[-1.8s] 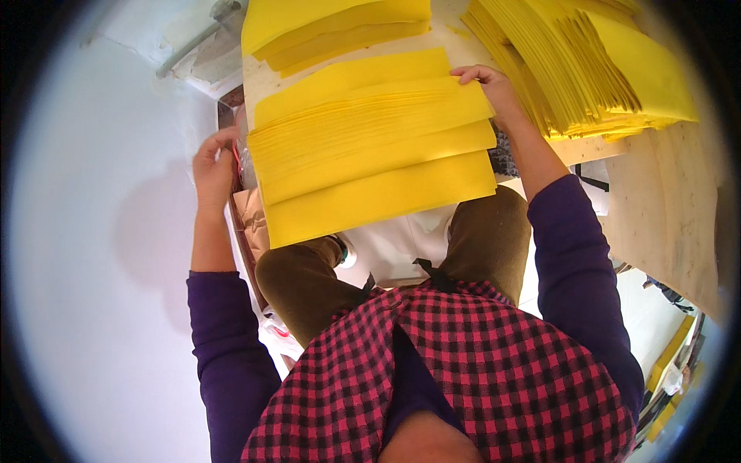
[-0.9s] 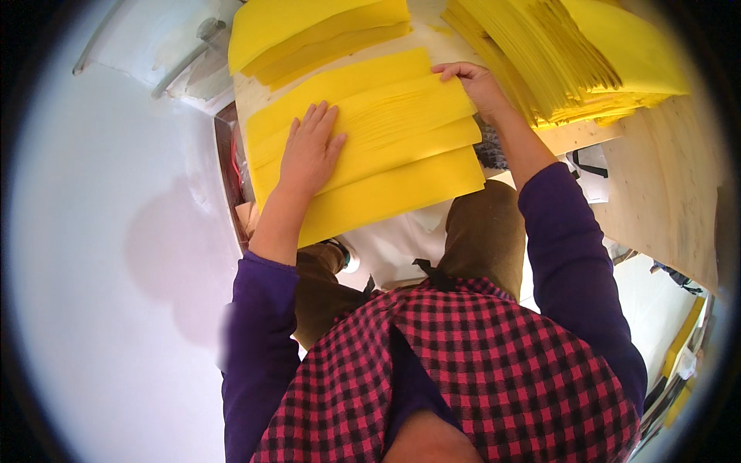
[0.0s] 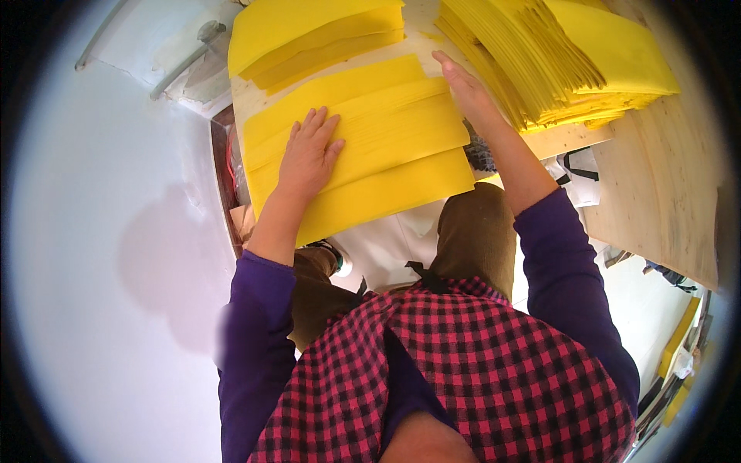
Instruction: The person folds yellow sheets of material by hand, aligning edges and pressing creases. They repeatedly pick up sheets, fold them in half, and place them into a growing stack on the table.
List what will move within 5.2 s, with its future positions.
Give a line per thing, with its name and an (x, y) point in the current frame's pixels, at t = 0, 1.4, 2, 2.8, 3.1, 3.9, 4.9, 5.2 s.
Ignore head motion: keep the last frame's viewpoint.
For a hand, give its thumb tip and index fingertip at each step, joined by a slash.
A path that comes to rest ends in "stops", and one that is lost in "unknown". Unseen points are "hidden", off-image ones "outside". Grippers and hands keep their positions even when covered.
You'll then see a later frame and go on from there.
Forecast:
bundle of folded yellow sheets: (357, 138) (356, 139) (350, 147) (350, 145) (347, 143) (349, 146) (313, 123) (335, 171)
left hand: (339, 141)/(334, 116) (341, 144)/(335, 121) (370, 108)/(356, 89) (298, 142)/(266, 133) (281, 151)/(250, 145) (238, 202)/(218, 190) (266, 209)/(270, 191) (276, 218)/(295, 193)
right hand: (445, 65)/(434, 57) (332, 128)/(350, 91) (376, 123)/(394, 87) (393, 122)/(413, 86) (406, 121)/(429, 87) (376, 94)/(378, 84) (367, 85)/(359, 74) (387, 172)/(379, 169)

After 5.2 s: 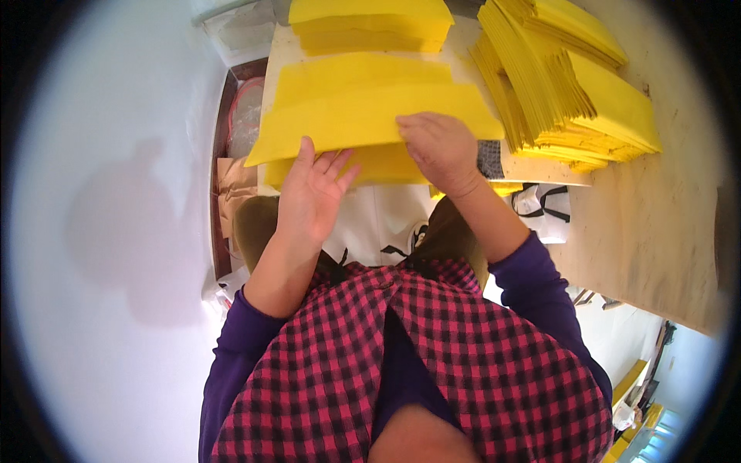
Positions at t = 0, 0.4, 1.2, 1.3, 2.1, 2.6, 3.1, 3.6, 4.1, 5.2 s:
bundle of folded yellow sheets: (370, 120) (370, 149) (364, 166) (364, 166) (389, 147) (580, 61) (613, 62) (598, 78) (595, 85) (588, 83)
left hand: (303, 143)/(323, 132) (292, 165)/(301, 154) (281, 188)/(285, 174) (274, 189)/(279, 175) (253, 209)/(251, 180) (431, 62)/(425, 22) (596, 63)/(593, 49) (581, 70)/(577, 62) (582, 86)/(577, 75) unknown
right hand: (412, 137)/(409, 130) (409, 180)/(407, 171) (448, 184)/(435, 179) (448, 185)/(436, 179) (506, 165)/(492, 148) (686, 154)/(679, 129) (677, 121)/(673, 114) (657, 124)/(654, 130) (649, 130)/(646, 137) (645, 141)/(656, 145)

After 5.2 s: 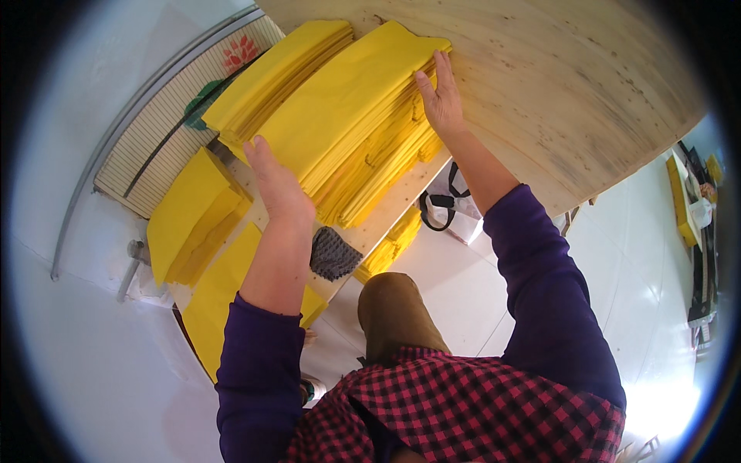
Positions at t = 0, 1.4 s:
right hand: (418, 73)/(440, 51) (384, 292)/(381, 277)

